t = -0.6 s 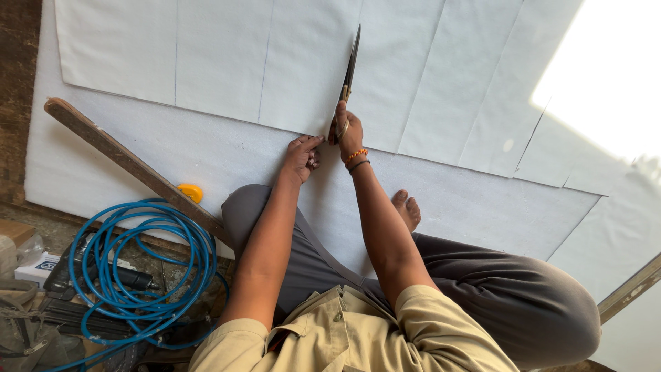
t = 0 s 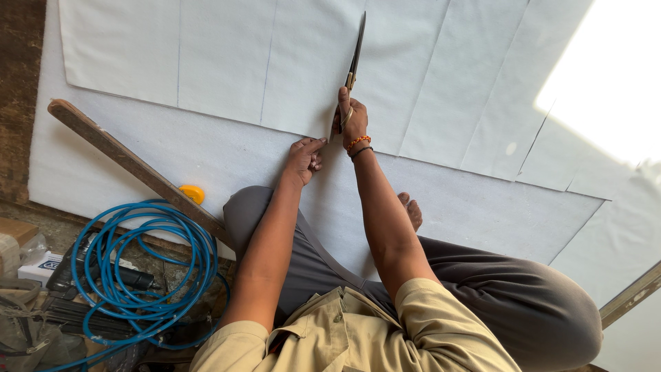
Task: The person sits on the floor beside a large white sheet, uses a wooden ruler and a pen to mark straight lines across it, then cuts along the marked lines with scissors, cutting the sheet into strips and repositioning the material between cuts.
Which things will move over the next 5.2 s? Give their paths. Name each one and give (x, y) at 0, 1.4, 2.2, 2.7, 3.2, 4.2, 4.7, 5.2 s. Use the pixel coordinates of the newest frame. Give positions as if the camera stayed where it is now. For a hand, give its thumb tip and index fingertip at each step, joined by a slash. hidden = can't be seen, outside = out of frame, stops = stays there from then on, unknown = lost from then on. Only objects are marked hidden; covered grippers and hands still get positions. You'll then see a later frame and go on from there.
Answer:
large brass-handled scissors: (350, 77) (361, 30) (367, 9) outside outside outside stops
large white sheet with marked lines: (256, 60) (255, 51) (257, 46) (258, 44) (260, 45) (275, 2) (283, 4) (273, 27)
left hand: (326, 137)/(321, 143) (325, 141)/(318, 147) (323, 144)/(318, 150) (324, 145)/(318, 151) (323, 146)/(317, 152) (84, 34)/(70, 34) (76, 40)/(71, 45) (78, 47)/(65, 43)
right hand: (341, 79)/(338, 109) (358, 30)/(348, 67) (360, 7)/(353, 47) outside/(358, 32) outside/(360, 28) outside/(371, 33) stops

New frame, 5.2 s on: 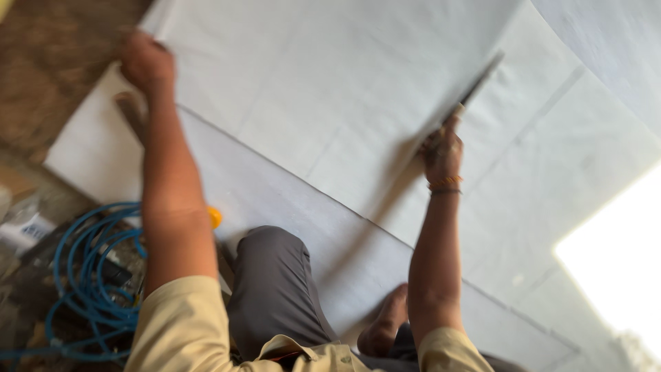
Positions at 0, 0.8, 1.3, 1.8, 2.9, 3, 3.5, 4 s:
large brass-handled scissors: (460, 107) (456, 106) (455, 107) (475, 87) (491, 71) (491, 71) (498, 75) (535, 188)
large white sheet with marked lines: (346, 88) (359, 102) stops
left hand: (159, 39)/(148, 32) (331, 91)/(322, 53) (329, 90)/(320, 53) (331, 91)/(321, 54) (333, 92)/(323, 54) (333, 92)/(323, 55) (332, 91)/(323, 53) (343, 93)/(329, 61)
right hand: (460, 116)/(435, 134) (456, 114)/(433, 137) (450, 112)/(431, 134) (474, 94)/(446, 116) (494, 71)/(464, 100) (491, 69)/(465, 97) (491, 71)/(470, 100) (512, 210)/(526, 232)

